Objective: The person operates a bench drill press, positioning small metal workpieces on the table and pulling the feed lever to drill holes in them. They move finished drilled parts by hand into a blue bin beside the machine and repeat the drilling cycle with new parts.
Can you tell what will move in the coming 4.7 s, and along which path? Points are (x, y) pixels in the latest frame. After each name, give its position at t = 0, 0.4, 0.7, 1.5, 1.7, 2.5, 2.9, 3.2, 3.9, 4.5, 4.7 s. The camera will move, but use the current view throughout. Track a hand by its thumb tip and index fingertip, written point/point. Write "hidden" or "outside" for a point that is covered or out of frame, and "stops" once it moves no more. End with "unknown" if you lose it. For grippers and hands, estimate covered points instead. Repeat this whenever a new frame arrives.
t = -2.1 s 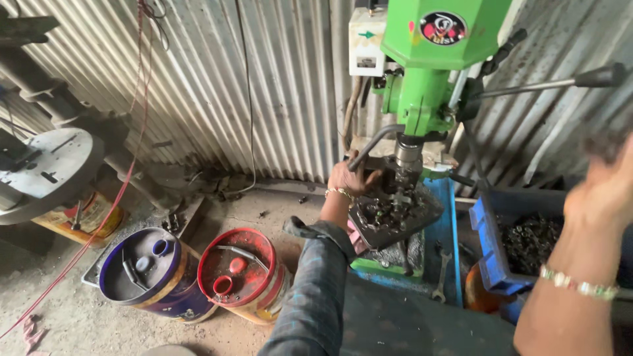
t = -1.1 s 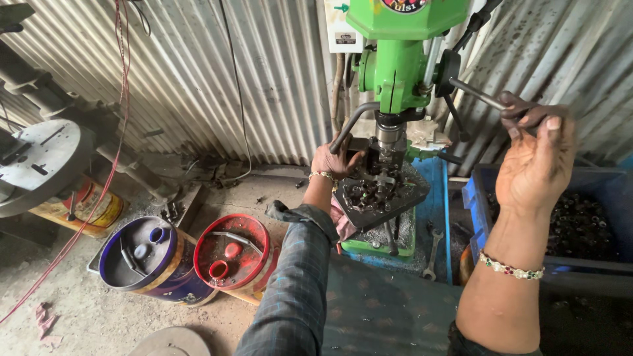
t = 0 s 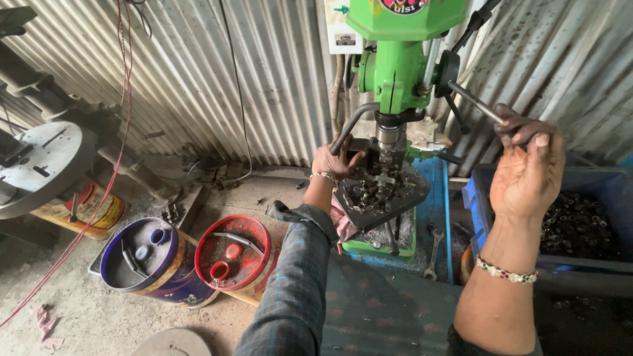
drill press feed lever with black knob: (490, 113) (488, 114) (485, 122) (533, 53) stops
small dark metal workpiece: (385, 180) (385, 180) (385, 180) (396, 167) (402, 171) hidden hidden hidden hidden hidden hidden
small dark metal workpiece: hidden hidden hidden hidden hidden hidden (423, 177) (423, 175) (425, 178) (402, 177) (402, 177)
left hand: (364, 154)/(350, 131) (365, 154)/(351, 132) (365, 154)/(351, 133) (366, 157)/(336, 149) (365, 156)/(337, 153) (364, 158)/(338, 158) (365, 156)/(339, 157) (365, 157)/(339, 157) (366, 157)/(339, 157) (370, 158)/(345, 156) (371, 159)/(345, 157)
right hand: (546, 134)/(520, 143) (546, 141)/(519, 148) (537, 151)/(513, 161) (396, 172)/(403, 161) (398, 174)/(400, 164) (425, 186)/(427, 171) (412, 177)/(416, 166) (418, 182)/(422, 164) (418, 182)/(427, 164) (394, 180)/(401, 164) (390, 177)/(397, 165)

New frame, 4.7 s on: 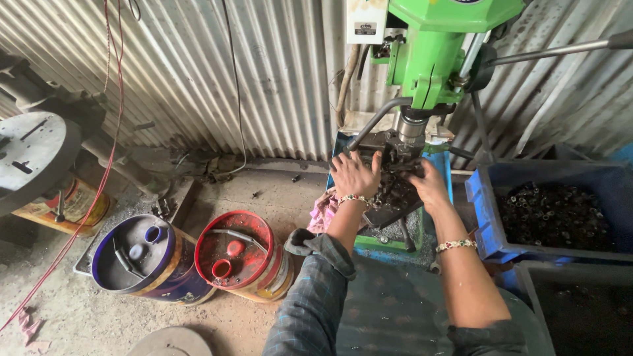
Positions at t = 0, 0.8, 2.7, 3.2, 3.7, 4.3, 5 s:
drill press feed lever with black knob: (574, 48) (574, 48) hidden hidden hidden (523, 102) (523, 105)
left hand: (379, 153)/(351, 151) (380, 152)/(352, 150) (393, 127)/(382, 116) (393, 126)/(386, 119) (380, 141)/(369, 130) (374, 142)/(359, 136) (375, 142)/(360, 135)

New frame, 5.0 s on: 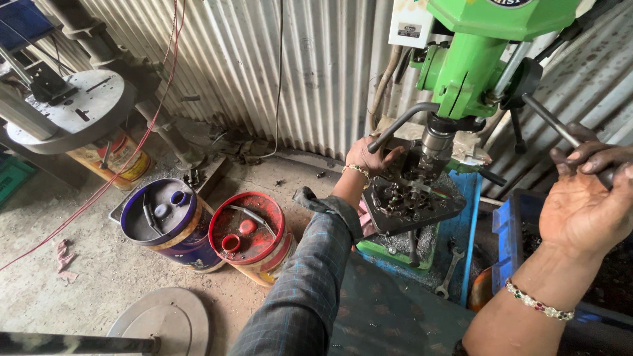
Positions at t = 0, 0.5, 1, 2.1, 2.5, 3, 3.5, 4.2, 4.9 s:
drill press feed lever with black knob: (568, 135) (566, 137) (554, 150) (617, 80) stops
small dark metal workpiece: hidden hidden hidden hidden hidden (442, 205) (453, 193) (438, 183) (441, 183)
left hand: (403, 151)/(390, 141) (402, 150)/(389, 143) (405, 147)/(392, 133) (374, 159)/(352, 158) (388, 158)/(359, 141) (394, 162)/(370, 137) (399, 163)/(374, 138) stops
right hand: (622, 172)/(585, 187) (615, 177)/(584, 189) (599, 201)/(573, 193) (430, 185)/(435, 176) (532, 241)/(558, 227) (440, 214)/(444, 199) (465, 195)/(464, 188) (433, 173)/(439, 170) (435, 175)/(440, 171)

